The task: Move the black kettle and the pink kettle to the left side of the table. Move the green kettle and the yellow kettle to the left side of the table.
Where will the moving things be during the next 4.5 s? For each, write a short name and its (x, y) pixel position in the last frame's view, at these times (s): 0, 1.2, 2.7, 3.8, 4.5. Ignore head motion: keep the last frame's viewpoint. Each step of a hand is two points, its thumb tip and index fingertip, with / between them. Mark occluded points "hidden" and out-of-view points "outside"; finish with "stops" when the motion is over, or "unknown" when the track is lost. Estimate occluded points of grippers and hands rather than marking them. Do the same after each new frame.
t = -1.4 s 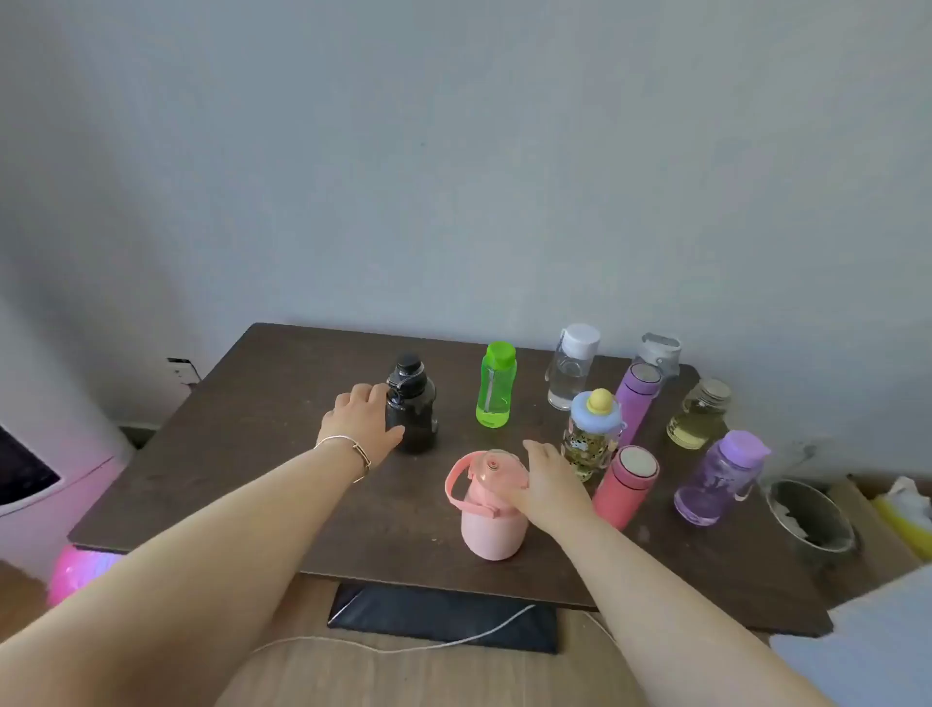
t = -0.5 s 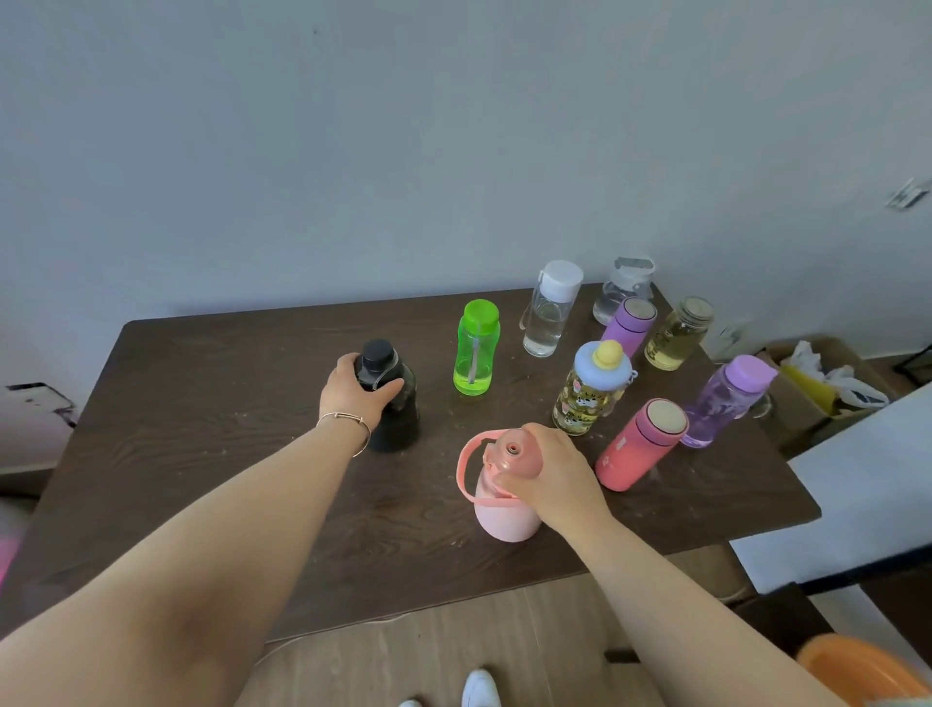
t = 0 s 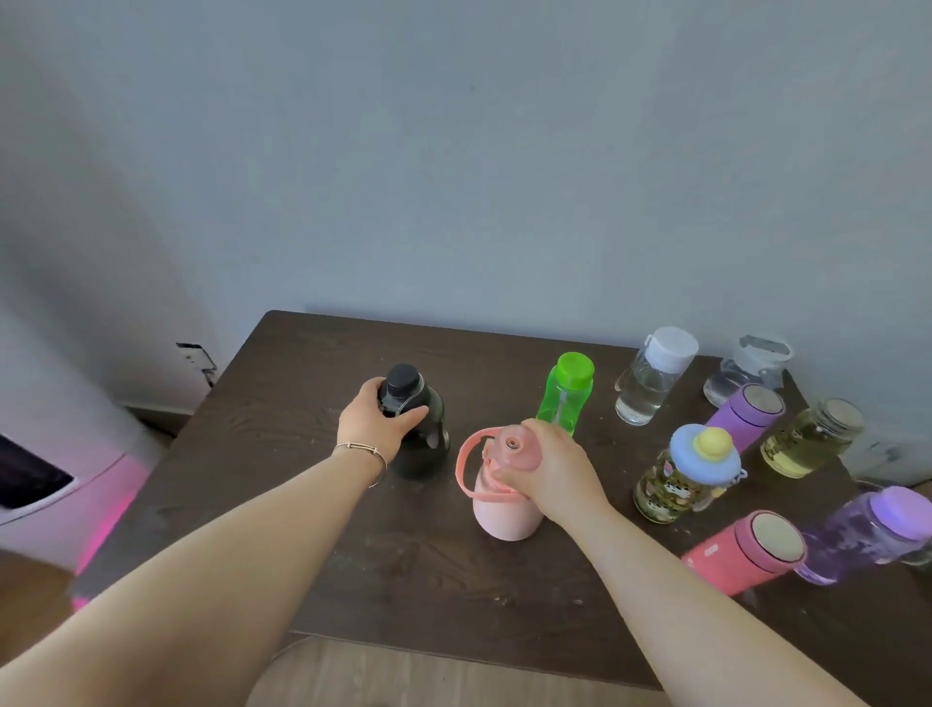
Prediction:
black water jug: (415, 423) (278, 308) (296, 308) stops
pink kettle with handle: (505, 484) (347, 321) (363, 320) stops
left hand: (422, 407)/(389, 381) (272, 295)/(261, 279) (274, 314)/(269, 267) (490, 399)/(489, 343) (577, 399)/(566, 339)
right hand: (493, 468)/(516, 434) (328, 296)/(361, 283) (341, 322)/(355, 294) (569, 430)/(597, 384) (661, 449)/(724, 430)

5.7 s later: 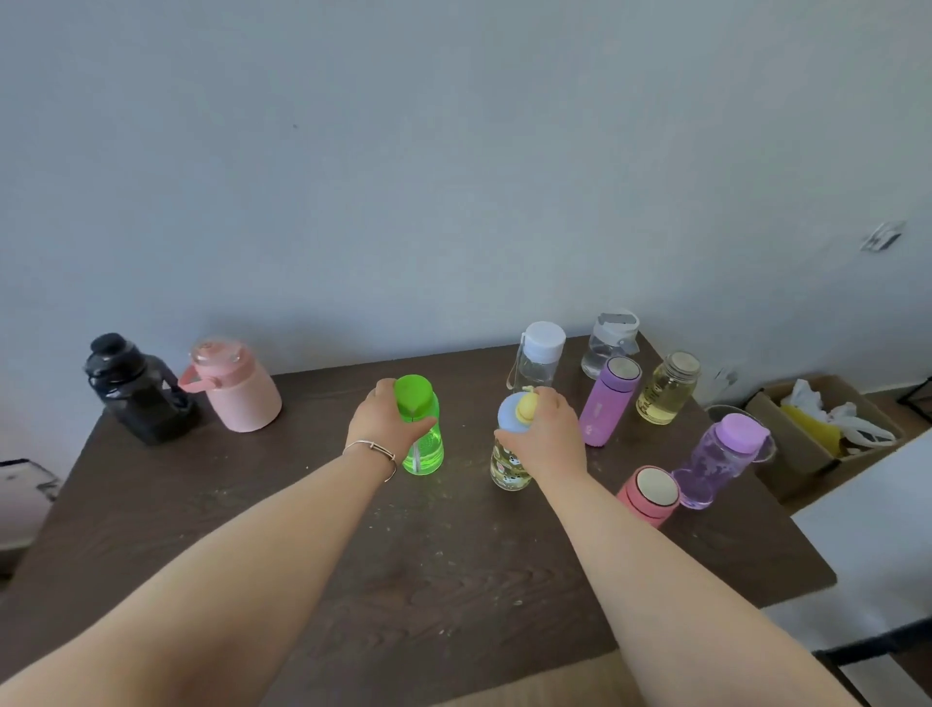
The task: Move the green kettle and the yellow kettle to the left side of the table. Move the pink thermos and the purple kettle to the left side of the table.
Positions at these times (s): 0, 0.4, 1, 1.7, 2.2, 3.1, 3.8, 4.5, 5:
green plastic bottle: (419, 424) (292, 445) (108, 462) (105, 459) (117, 453) (111, 447) stops
yellow patterned bottle with blue lid: (513, 442) (407, 442) (233, 452) (204, 448) (208, 443) stops
left hand: (433, 420)/(400, 389) (299, 436)/(257, 416) (93, 455)/(61, 428) (90, 450)/(59, 426) (103, 445)/(73, 423) (135, 473)/(125, 401) (402, 541)/(390, 452) (614, 581)/(606, 490) (627, 552)/(614, 468)
right hand: (496, 432)/(534, 398) (378, 437)/(412, 393) (172, 451)/(219, 406) (146, 447)/(191, 403) (150, 442)/(194, 396) (213, 460)/(235, 401) (506, 512)/(544, 446) (765, 586)/(822, 538) (754, 549)/(813, 509)

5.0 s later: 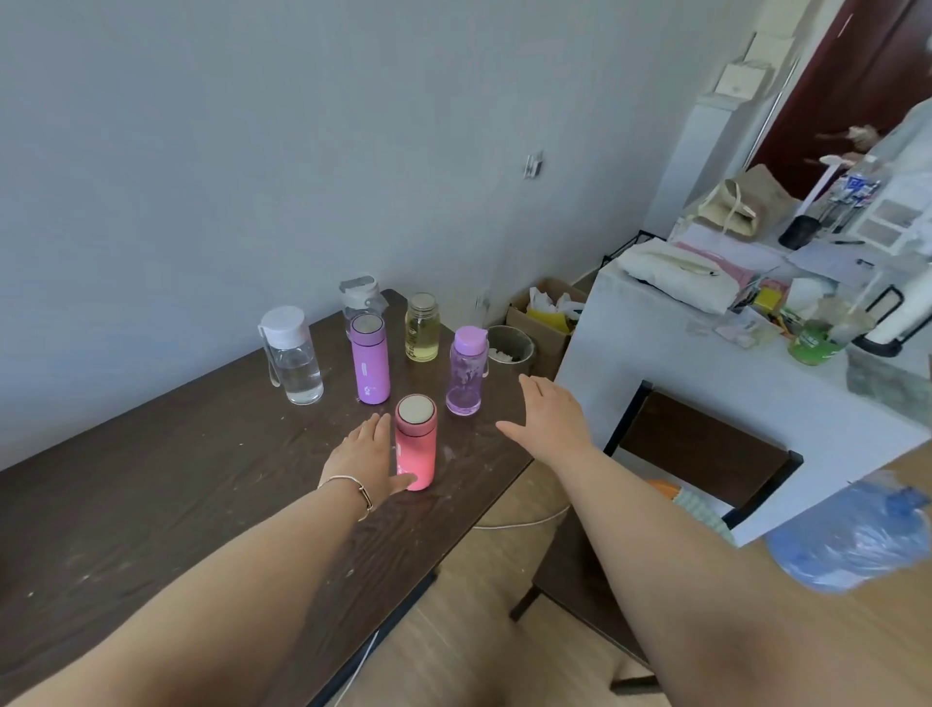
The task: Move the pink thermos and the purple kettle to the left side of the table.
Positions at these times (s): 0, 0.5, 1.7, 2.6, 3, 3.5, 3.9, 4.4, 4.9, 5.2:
pink thermos: (417, 442) (413, 446) (262, 533) outside outside outside outside outside outside outside
translucent purple bottle: (467, 372) (467, 372) (345, 437) outside outside outside outside outside outside outside
left hand: (416, 472)/(385, 411) (427, 462)/(403, 419) (288, 542)/(244, 513) outside outside outside outside outside outside outside
right hand: (496, 420)/(522, 373) (468, 377)/(495, 345) (328, 449)/(351, 402) outside outside outside outside outside outside outside

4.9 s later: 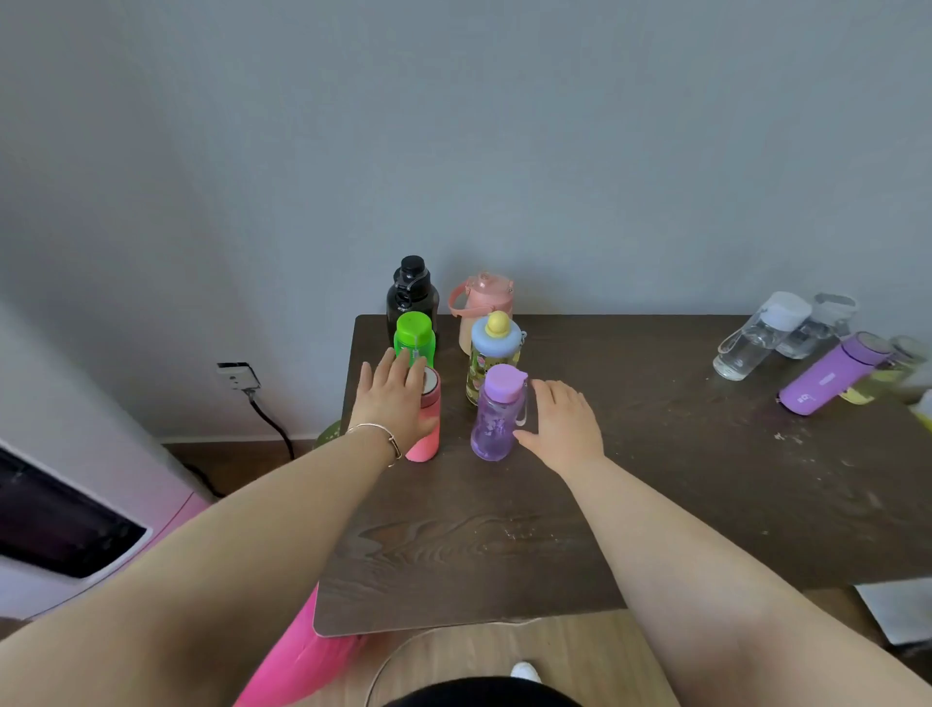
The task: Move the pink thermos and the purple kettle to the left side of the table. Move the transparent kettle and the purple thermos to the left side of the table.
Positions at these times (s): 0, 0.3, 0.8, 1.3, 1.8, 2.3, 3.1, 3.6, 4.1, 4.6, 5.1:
tall clear bottle with white lid: (759, 337) (759, 337) (759, 337) (759, 337) (759, 337) (759, 337) (763, 336) (727, 374) (680, 437) (560, 494) (429, 488)
purple thermos: (832, 375) (832, 375) (832, 375) (832, 375) (832, 375) (832, 375) (833, 370) (832, 398) (804, 446) (692, 473) (561, 477)
left hand: (437, 414)/(420, 354) (491, 420)/(481, 353) (613, 426)/(607, 362) (757, 438)/(752, 375) (761, 386)/(758, 335) (791, 343)/(771, 290) (796, 339)/(761, 310) (760, 379)/(722, 344) (724, 444)/(668, 414) (600, 500)/(543, 477) (454, 499)/(408, 456)
right hand: (512, 429)/(534, 383) (550, 429)/(568, 378) (703, 446)/(726, 399) (860, 463)/(885, 417) (861, 426)/(886, 392) (855, 381)/(896, 355) (840, 369)/(858, 357) (833, 402)/(858, 386) (813, 459)/(828, 432) (701, 492)/(707, 449) (554, 495)/(577, 455)

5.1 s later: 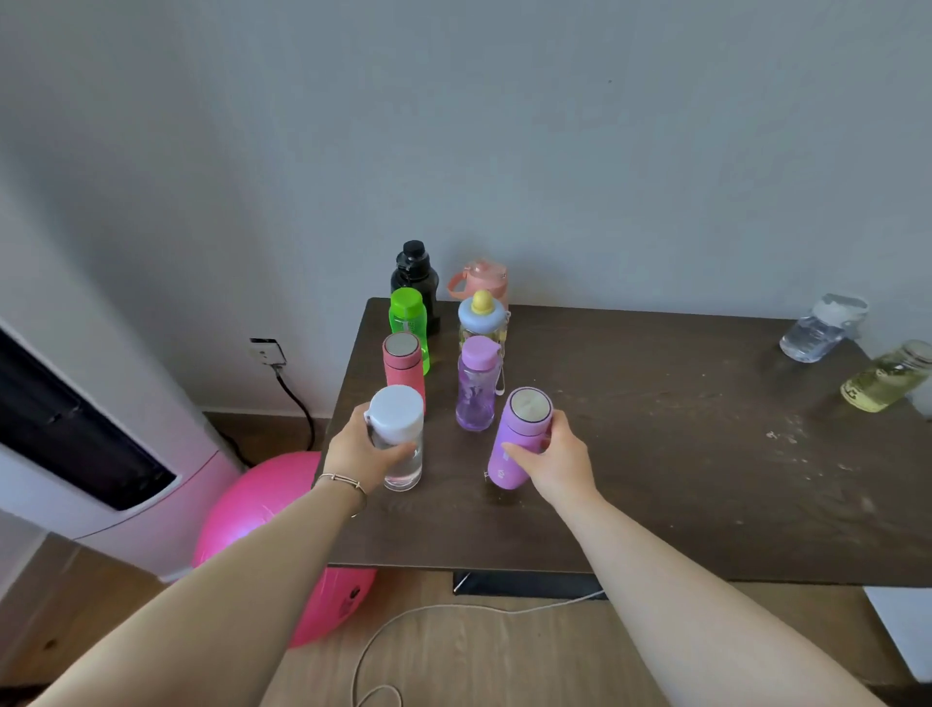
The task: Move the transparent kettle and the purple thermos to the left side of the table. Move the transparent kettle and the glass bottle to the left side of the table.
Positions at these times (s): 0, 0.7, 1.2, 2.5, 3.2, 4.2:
tall clear bottle with white lid: (399, 437) (398, 418) (398, 419) (400, 432) stops
purple thermos: (518, 437) (475, 424) (479, 430) stops
left hand: (416, 445)/(381, 406) (413, 423)/(382, 386) (414, 425)/(379, 388) (486, 402)/(472, 337) (755, 418)/(742, 361) (820, 355)/(824, 315)
right hand: (506, 449)/(534, 418) (459, 433)/(487, 403) (465, 439)/(494, 406) (565, 408)/(583, 359) (871, 455)/(896, 412) outside

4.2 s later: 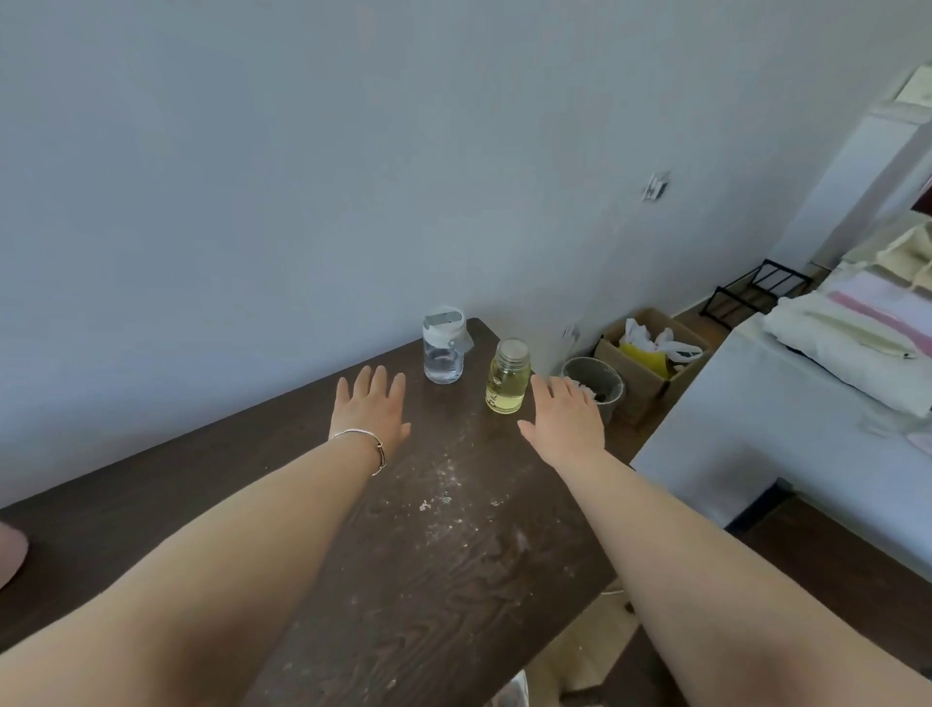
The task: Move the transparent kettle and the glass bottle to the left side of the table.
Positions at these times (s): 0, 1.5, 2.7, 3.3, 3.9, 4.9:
short clear bottle with grey lid: (444, 346) (432, 351) (271, 591) outside outside outside
glass bottle of yellow liquid: (508, 378) (508, 377) (447, 524) (311, 698) outside outside
left hand: (407, 419)/(396, 370) (449, 346)/(415, 326) (298, 592)/(213, 563) outside outside outside
right hand: (518, 418)/(537, 376) (497, 373)/(517, 351) (425, 546)/(458, 491) outside/(315, 664) outside outside

